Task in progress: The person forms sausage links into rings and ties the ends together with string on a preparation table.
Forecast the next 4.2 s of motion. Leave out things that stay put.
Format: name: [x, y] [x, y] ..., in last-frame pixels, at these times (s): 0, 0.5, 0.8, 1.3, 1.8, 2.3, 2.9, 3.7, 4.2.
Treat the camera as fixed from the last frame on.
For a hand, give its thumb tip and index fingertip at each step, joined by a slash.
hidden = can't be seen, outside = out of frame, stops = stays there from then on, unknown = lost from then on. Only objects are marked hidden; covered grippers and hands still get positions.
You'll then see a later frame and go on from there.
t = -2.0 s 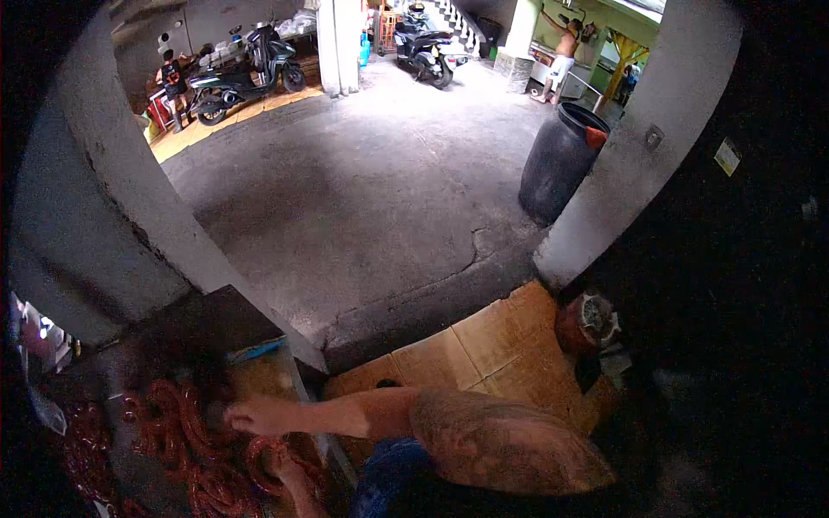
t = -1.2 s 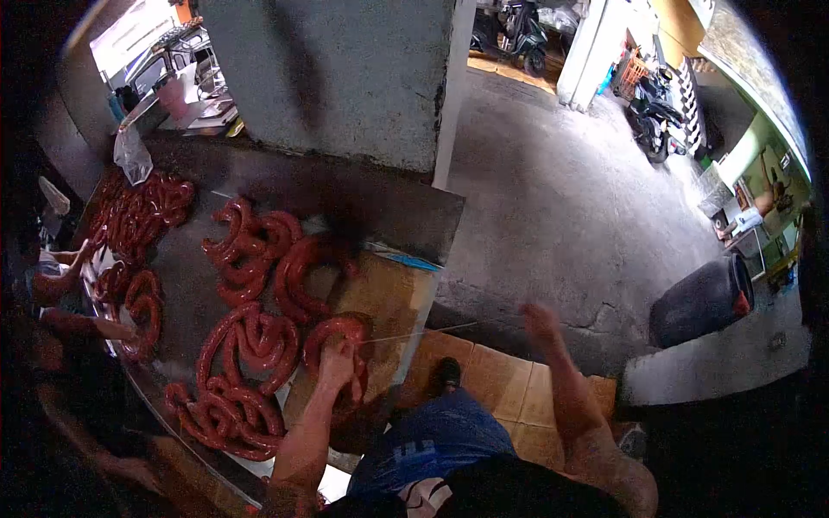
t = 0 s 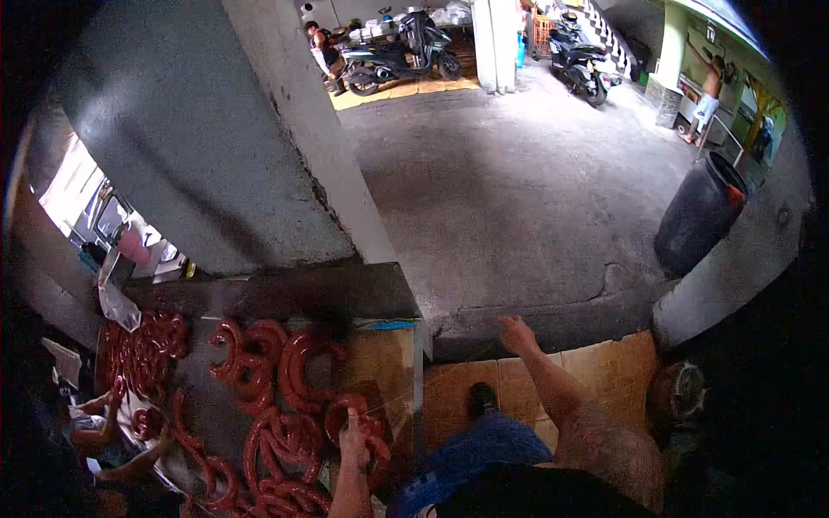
long red sausage strand: [345, 407] [333, 419] [335, 434] [362, 493] [300, 458] [308, 461] [328, 461] [308, 465] [329, 452]
thin tying string: [434, 376] [415, 385] [404, 390] [386, 399] [363, 452] [369, 456] [365, 451] [376, 430] [384, 415]
left hand: [351, 410]/[364, 422] [370, 423]/[375, 422] [381, 452]/[380, 448] outside [360, 455]/[369, 446] [343, 443]/[348, 437] [362, 477]/[368, 473] [337, 461]/[342, 455] [348, 458]/[352, 461]
right hand: [490, 340]/[486, 333] [368, 394]/[360, 392] [365, 344]/[362, 346] [385, 379]/[385, 382] [352, 444]/[349, 451] [377, 453]/[374, 457] [361, 404]/[355, 407] [343, 454]/[338, 457] [426, 364]/[425, 367]

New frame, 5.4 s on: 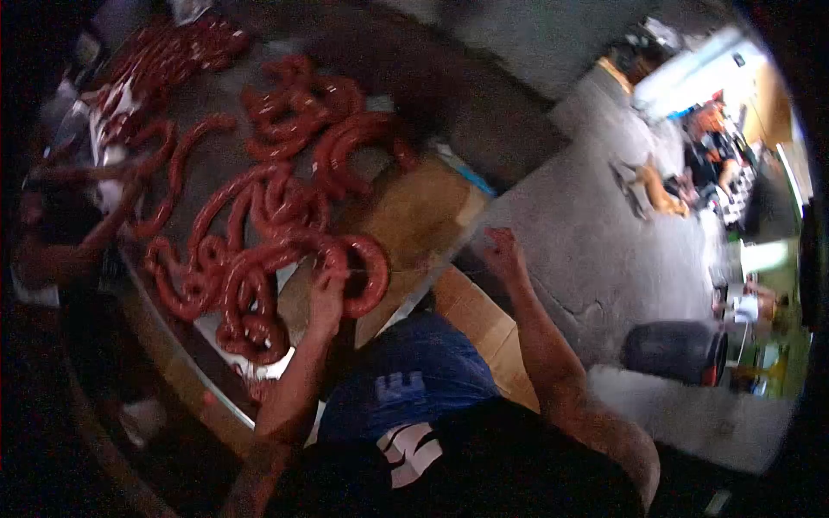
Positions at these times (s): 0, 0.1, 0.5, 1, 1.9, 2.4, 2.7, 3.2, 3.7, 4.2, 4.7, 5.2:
long red sausage strand: [317, 243] [311, 239] [320, 244] [332, 240] [341, 242] [309, 270] [335, 251] [315, 255] [286, 276] stops
thin tying string: [402, 269] [361, 272] [387, 259] [347, 276] [380, 280] [335, 274] [388, 272] [351, 270] [360, 309] [389, 249] [424, 181] hidden
blue-handled knife: [466, 172] [466, 172] [466, 172] [466, 172] [466, 172] [466, 172] [466, 172] [466, 172] [407, 260] [448, 177] [460, 169] [460, 169]
left hand: [339, 274]/[346, 274] [334, 273]/[344, 274] [346, 282]/[353, 285] [343, 278]/[351, 282] [361, 280]/[364, 280] [335, 275]/[345, 280] [350, 278]/[351, 282] [350, 270]/[339, 260] [368, 318]/[366, 321] [417, 286]/[415, 289] [359, 157]/[362, 156] [255, 355]/[250, 354]
right hand: [468, 248]/[468, 241] [397, 271]/[393, 261] [429, 219]/[423, 214] [361, 279]/[353, 270] [437, 267]/[430, 257] [328, 271]/[322, 273] [464, 268]/[461, 268] [478, 199]/[474, 187] [431, 251]/[415, 242] [457, 186]/[449, 171] [458, 208]/[451, 192] [386, 274]/[373, 253]

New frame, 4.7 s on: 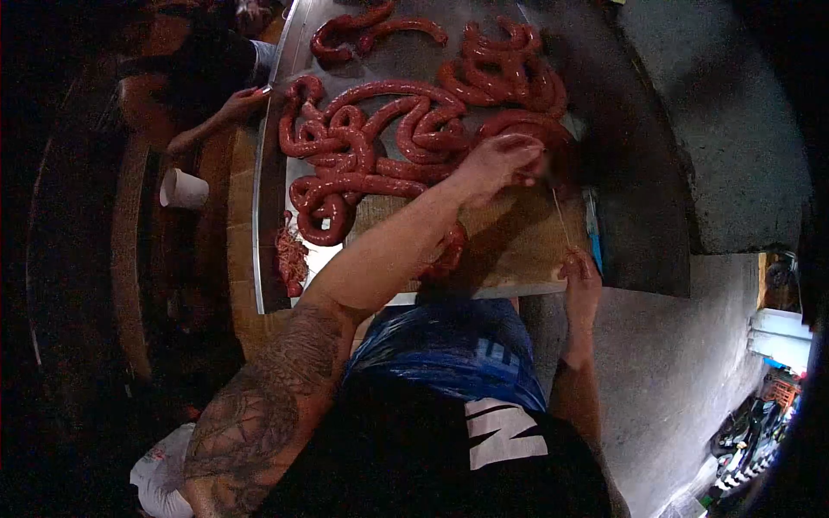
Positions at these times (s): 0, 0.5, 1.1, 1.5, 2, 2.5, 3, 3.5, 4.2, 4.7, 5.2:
long red sausage strand: [382, 185] [387, 183] [344, 113] [343, 104] [335, 167] [441, 242] [454, 222] [446, 209] [443, 179] [464, 189] [470, 192]
thin tying string: [561, 218] hidden hidden hidden hidden hidden hidden hidden hidden hidden [500, 240]
left hand: [527, 149]/[531, 150] [309, 221]/[306, 217] [201, 204]/[201, 187] [175, 180]/[186, 169] [229, 229]/[247, 217] [408, 253]/[406, 249] [458, 228]/[445, 222] [450, 212]/[445, 215] [465, 210]/[460, 213] [449, 202]/[453, 226] [458, 219]/[457, 229]
right hand: [566, 264]/[572, 247] [466, 258]/[471, 234] [285, 191]/[291, 143] [253, 208]/[257, 176] [308, 178]/[288, 148] [432, 217]/[420, 215] [432, 188]/[408, 181] [463, 192]/[440, 175] [523, 204]/[529, 199] [462, 212]/[464, 207] [612, 323]/[614, 318]

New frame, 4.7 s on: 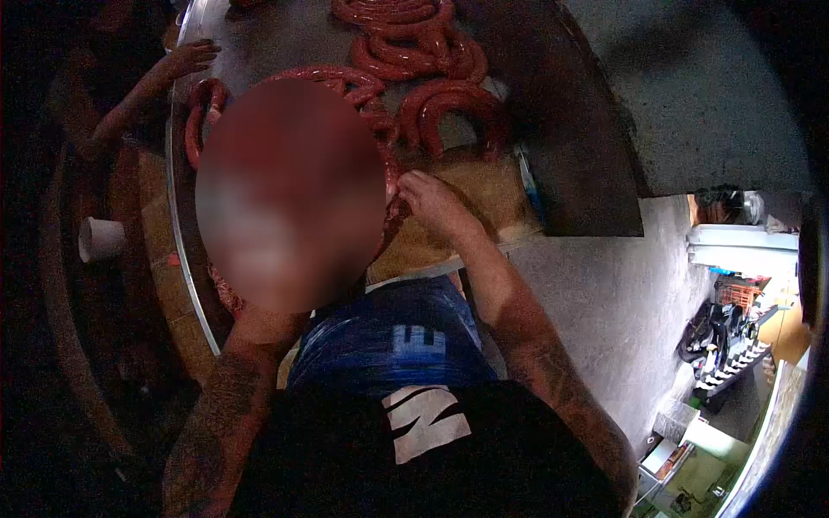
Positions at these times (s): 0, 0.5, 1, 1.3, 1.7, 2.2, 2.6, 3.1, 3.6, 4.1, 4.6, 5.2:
long red sausage strand: [390, 168] [391, 170] [364, 154] [355, 153] [392, 174] [409, 192] [396, 175] [416, 177] [440, 190] [442, 181] [460, 197] [460, 198]
thin tying string: hidden [448, 215] [397, 212] [370, 208] [438, 219] [426, 234] [418, 245] [435, 216] [443, 237] [479, 267] [460, 253] [450, 236]
left hand: [388, 186]/[395, 209] [399, 201]/[399, 212] [400, 203]/[393, 214] [382, 197]/[380, 218] [389, 207]/[388, 216] [402, 219]/[406, 227] [417, 235]/[415, 235] [431, 203]/[431, 216] [445, 231]/[443, 243] [441, 239]/[439, 239] [448, 258]/[446, 245] [452, 241]/[447, 246]
right hand: [406, 194]/[406, 188] [576, 271]/[576, 267] [408, 220]/[404, 211] [373, 213]/[371, 208] [508, 224]/[502, 221] [436, 225]/[424, 226] [429, 247]/[433, 226] [444, 224]/[439, 219] [442, 249]/[439, 240] [542, 309]/[531, 305] [501, 251]/[506, 238] [446, 250]/[442, 245]

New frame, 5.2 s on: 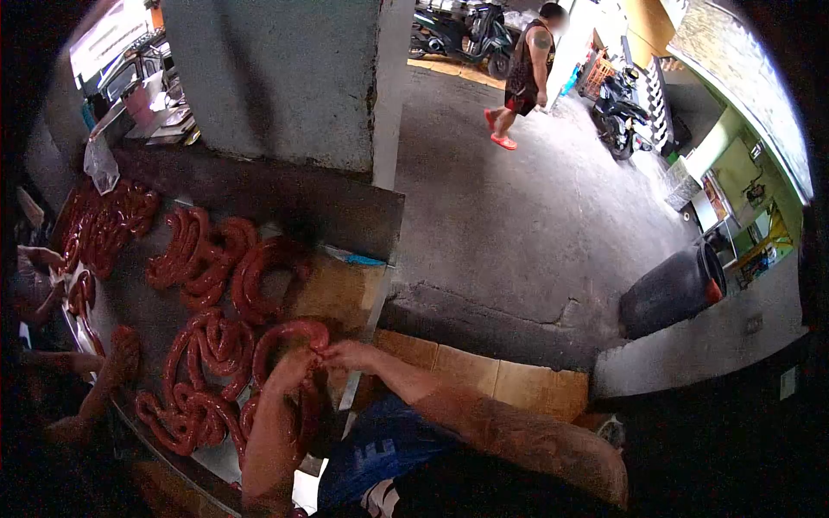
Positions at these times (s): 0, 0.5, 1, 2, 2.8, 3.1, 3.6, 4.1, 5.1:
long red sausage strand: [293, 329] [295, 326] [267, 339] [280, 335] [242, 403] [243, 397] [235, 396] [243, 391] [234, 393]
thin tying string: [317, 352] [364, 342] [332, 353] [336, 323] [285, 408] [302, 387] [248, 378] [264, 375] [268, 362]
left hand: [316, 355]/[322, 359] [324, 361]/[324, 361] [334, 364]/[333, 363] [328, 366]/[331, 364] [243, 435]/[250, 433] [268, 396]/[273, 387] [266, 395]/[272, 395] [268, 394]/[277, 394] [265, 399]/[269, 399]
right hand: [327, 360]/[324, 360] [411, 315]/[403, 311] [331, 326]/[326, 312] [345, 273]/[341, 278] [293, 396]/[299, 399] [294, 375]/[301, 378] [215, 316]/[213, 324] [262, 370]/[258, 371] [260, 396]/[257, 401]

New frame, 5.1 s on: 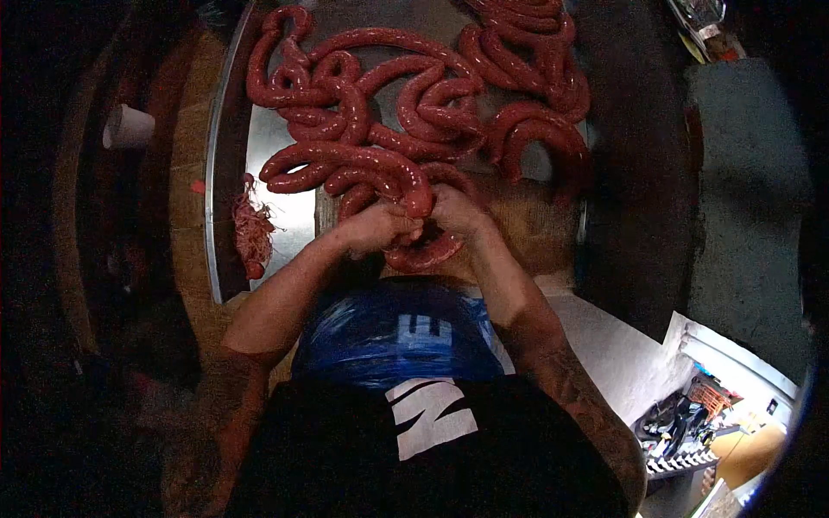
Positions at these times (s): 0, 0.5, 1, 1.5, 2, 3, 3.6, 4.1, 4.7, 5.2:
long red sausage strand: [399, 168] [412, 175] [412, 181] [407, 175] [399, 173] [402, 178] [403, 180] [404, 180] [405, 178] [406, 174]
thin tying string: [467, 212] [479, 215] [442, 208] [422, 221] [407, 216] [408, 228] [408, 223] [458, 218] [421, 232] [420, 224]
left hand: [419, 229]/[419, 234] [413, 203]/[415, 216] [419, 224]/[421, 224] [421, 217]/[419, 216] [402, 198]/[404, 213] [397, 212]/[404, 223] [398, 213]/[404, 223] [400, 218]/[405, 225] [423, 250]/[428, 231] [422, 237]/[429, 217]
right hand: [412, 209]/[399, 201] [552, 227]/[547, 209] [477, 189]/[476, 173] [434, 222]/[428, 205] [414, 213]/[407, 214] [421, 228]/[417, 232] [405, 229]/[406, 229] [538, 217]/[524, 210] [433, 200]/[435, 186] [439, 198]/[446, 180]

